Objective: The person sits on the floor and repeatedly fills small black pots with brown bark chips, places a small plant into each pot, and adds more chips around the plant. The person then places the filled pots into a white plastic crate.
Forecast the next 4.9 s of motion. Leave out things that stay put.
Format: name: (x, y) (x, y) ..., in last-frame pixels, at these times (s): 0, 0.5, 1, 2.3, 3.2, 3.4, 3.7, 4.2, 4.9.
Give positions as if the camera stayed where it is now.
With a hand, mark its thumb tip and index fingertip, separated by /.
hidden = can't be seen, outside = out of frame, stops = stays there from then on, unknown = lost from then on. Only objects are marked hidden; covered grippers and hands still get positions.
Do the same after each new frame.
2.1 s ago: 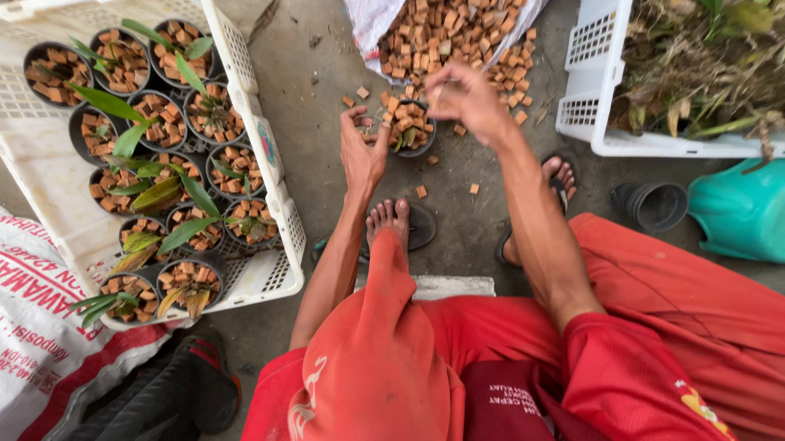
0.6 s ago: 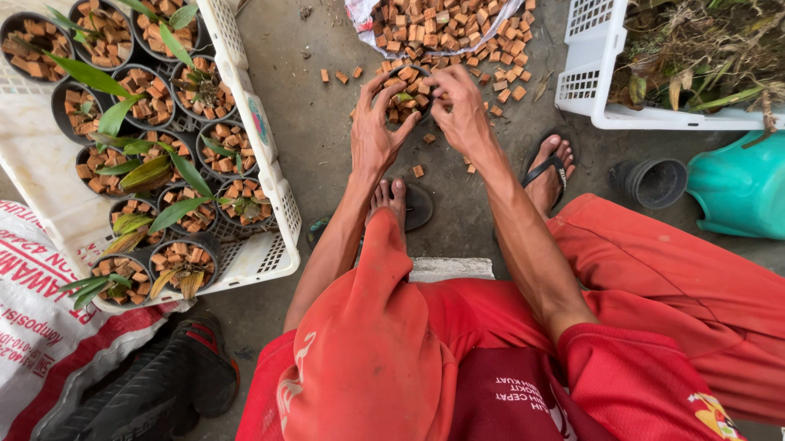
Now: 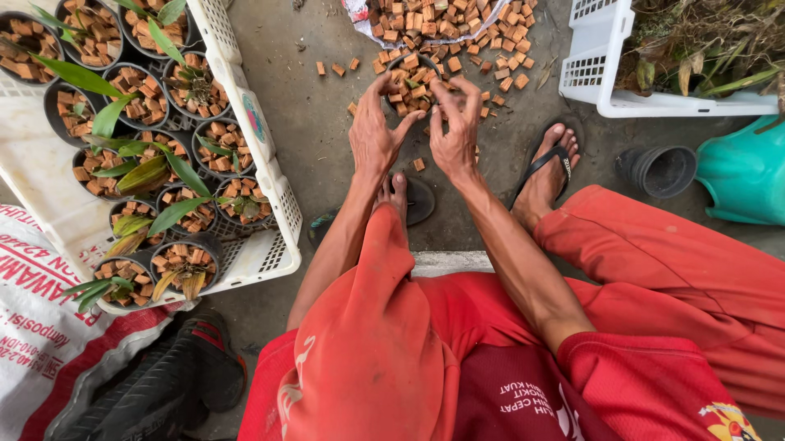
small black pot with plant and bark chips: (413, 85) (410, 91) (408, 87) (405, 96) (414, 89) (413, 87) (417, 93) (266, 210) (239, 240)
left hand: (421, 112)/(386, 76) (401, 105)/(390, 93) (402, 105)/(391, 99) (387, 75)/(384, 68) (402, 105)/(381, 81) (400, 101)/(378, 87) (394, 115)/(378, 91) (227, 276)/(202, 256) (210, 299)/(208, 300)
right hand: (439, 107)/(436, 82) (433, 97)/(437, 89) (436, 91)/(427, 84) (423, 73)/(427, 70) (438, 88)/(446, 83) (434, 97)/(445, 86) (439, 97)/(441, 90) (402, 109)/(403, 111) (382, 132)/(384, 125)

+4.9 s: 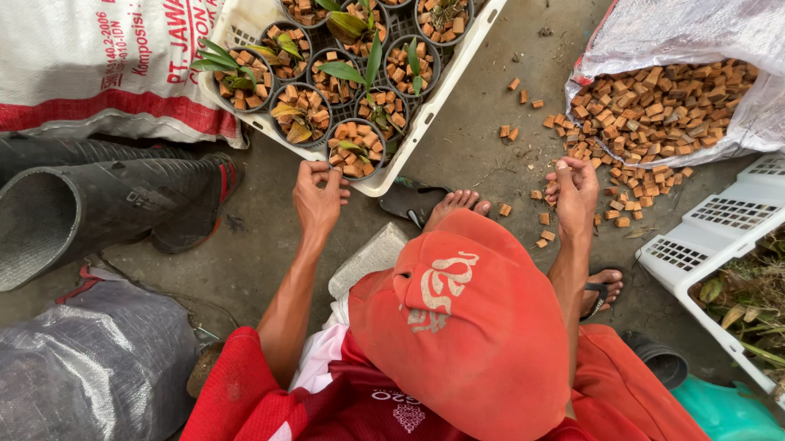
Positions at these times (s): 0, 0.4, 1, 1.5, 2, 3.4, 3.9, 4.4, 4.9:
small black plastic pot: (664, 367) (664, 367) (664, 367) (664, 367) (664, 367) (687, 353) (689, 354) outside (537, 151)
left hand: (337, 166)/(329, 166) (337, 164)/(329, 164) (357, 151)/(336, 180) (356, 181)/(337, 175) (338, 178)/(337, 171) outside (771, 246)/(758, 232) outside (572, 162)/(568, 140)
right hand: (561, 164)/(561, 161) (558, 162)/(560, 159) (577, 142)/(576, 167) (701, 245)/(722, 246) (641, 301)/(637, 293) (740, 403)/(753, 412) (738, 384)/(749, 392) outside (730, 149)/(745, 148)

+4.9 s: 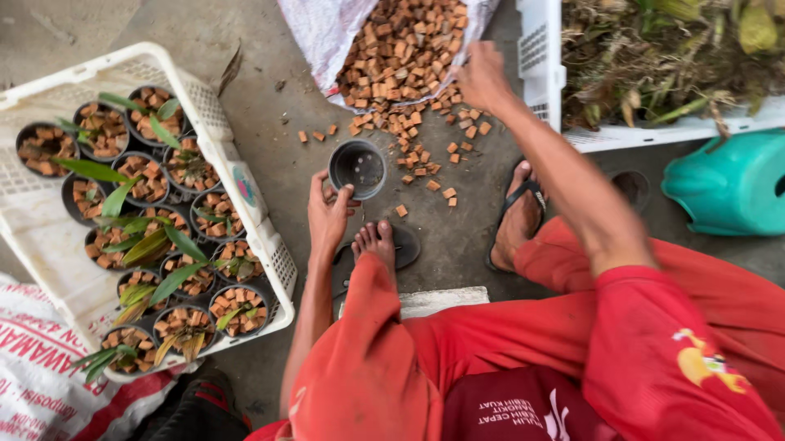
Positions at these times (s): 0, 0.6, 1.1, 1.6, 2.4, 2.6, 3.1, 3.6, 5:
small black plastic pot: (357, 169) (324, 179) (342, 190) (376, 158) (403, 155) (406, 153) (371, 156) (353, 162) (406, 141)
handful of brown bark chips: hidden hidden hidden hidden (445, 111) (438, 132) (367, 161) (355, 165) hidden
left hand: (350, 188)/(336, 173) (324, 195)/(309, 188) (338, 204)/(326, 197) (367, 174)/(353, 164) (393, 168)/(374, 154) (396, 164)/(378, 151) (356, 170)/(340, 157) (343, 176)/(329, 168) (394, 158)/(378, 148)
right hand: (451, 67)/(463, 53) (343, 140)/(315, 121) (391, 147)/(396, 128) (437, 121)/(470, 88) (440, 117)/(446, 108) (430, 109)/(432, 108) (393, 111)/(395, 117) (412, 168)/(406, 150) (411, 115)/(414, 106)

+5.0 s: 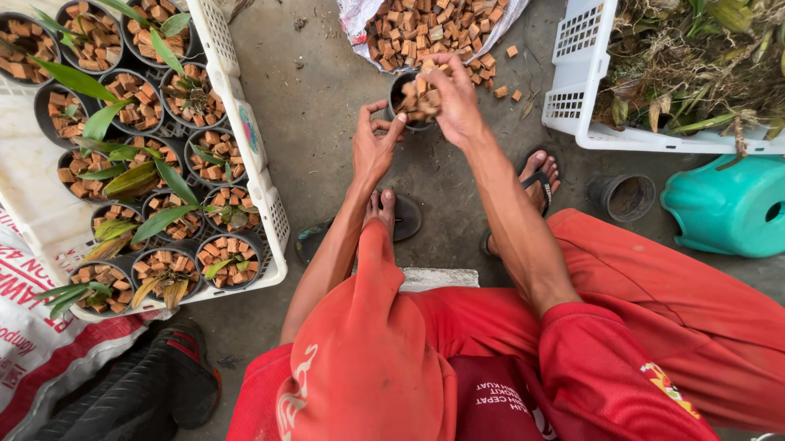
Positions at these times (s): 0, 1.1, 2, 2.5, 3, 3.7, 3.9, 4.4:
small plant with roots: hidden hidden outside (624, 13) (465, 74) (411, 97) (413, 99) (418, 98)
left hand: (403, 118)/(384, 105) (394, 106)/(366, 91) (461, 74)/(439, 42) (531, 93)/(516, 27) (458, 96)/outside (417, 107)/(398, 75) (416, 116)/(401, 87) (415, 116)/(418, 89)

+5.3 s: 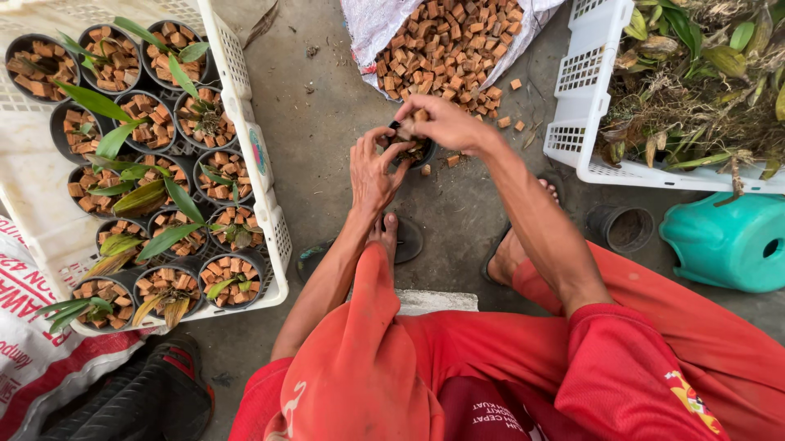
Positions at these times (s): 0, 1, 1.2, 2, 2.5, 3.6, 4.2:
left hand: (407, 162)/(408, 144) (406, 160)/(403, 133) (403, 162)/(402, 137) (404, 165)/(406, 139) (404, 163)/(400, 132) (402, 155)/(378, 139) (403, 156)/(379, 137)
right hand: (412, 127)/(401, 119) (433, 85)/(436, 81) (409, 116)/(410, 107) (437, 152)/(430, 140) (440, 125)/(443, 114) (444, 140)/(446, 129) (444, 152)/(423, 132)

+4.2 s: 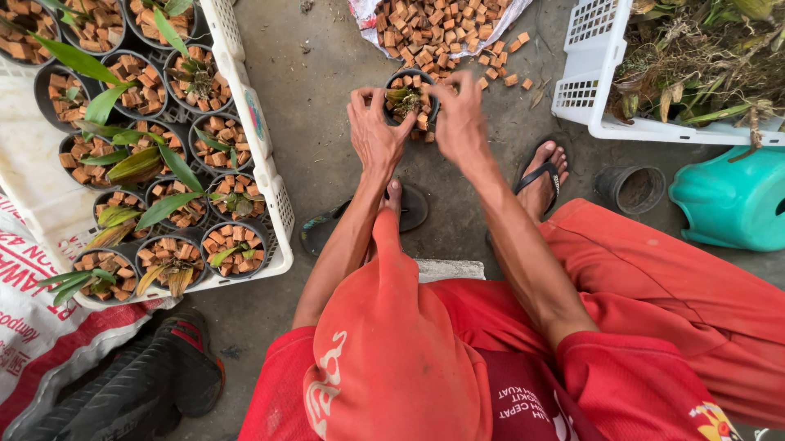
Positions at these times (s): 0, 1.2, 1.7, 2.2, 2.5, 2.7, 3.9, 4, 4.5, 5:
small black plastic pot: (411, 99) (406, 101) (406, 101) (406, 101) (406, 101) (406, 101) (404, 105) (404, 104) (402, 110) (402, 115)
small plant with roots: (407, 99) (407, 101) (407, 101) (407, 101) (407, 101) (407, 101) (405, 106) (405, 105) (402, 110) (405, 117)
left hand: (413, 115)/(387, 95) (409, 121)/(392, 88) (407, 122)/(384, 95) (406, 119)/(384, 92) (410, 118)/(392, 96) (409, 121)/(393, 99) (394, 123)/(373, 104) (387, 116)/(372, 99) (385, 120)/(376, 94) (410, 145)/(400, 108)
right hand: (455, 110)/(433, 89) (444, 129)/(456, 109) (423, 129)/(442, 100) (446, 111)/(452, 98) (422, 90)/(426, 71) (423, 95)/(421, 78) (421, 84)/(418, 80) (419, 88)/(412, 81) (437, 114)/(443, 92) (413, 96)/(405, 85)

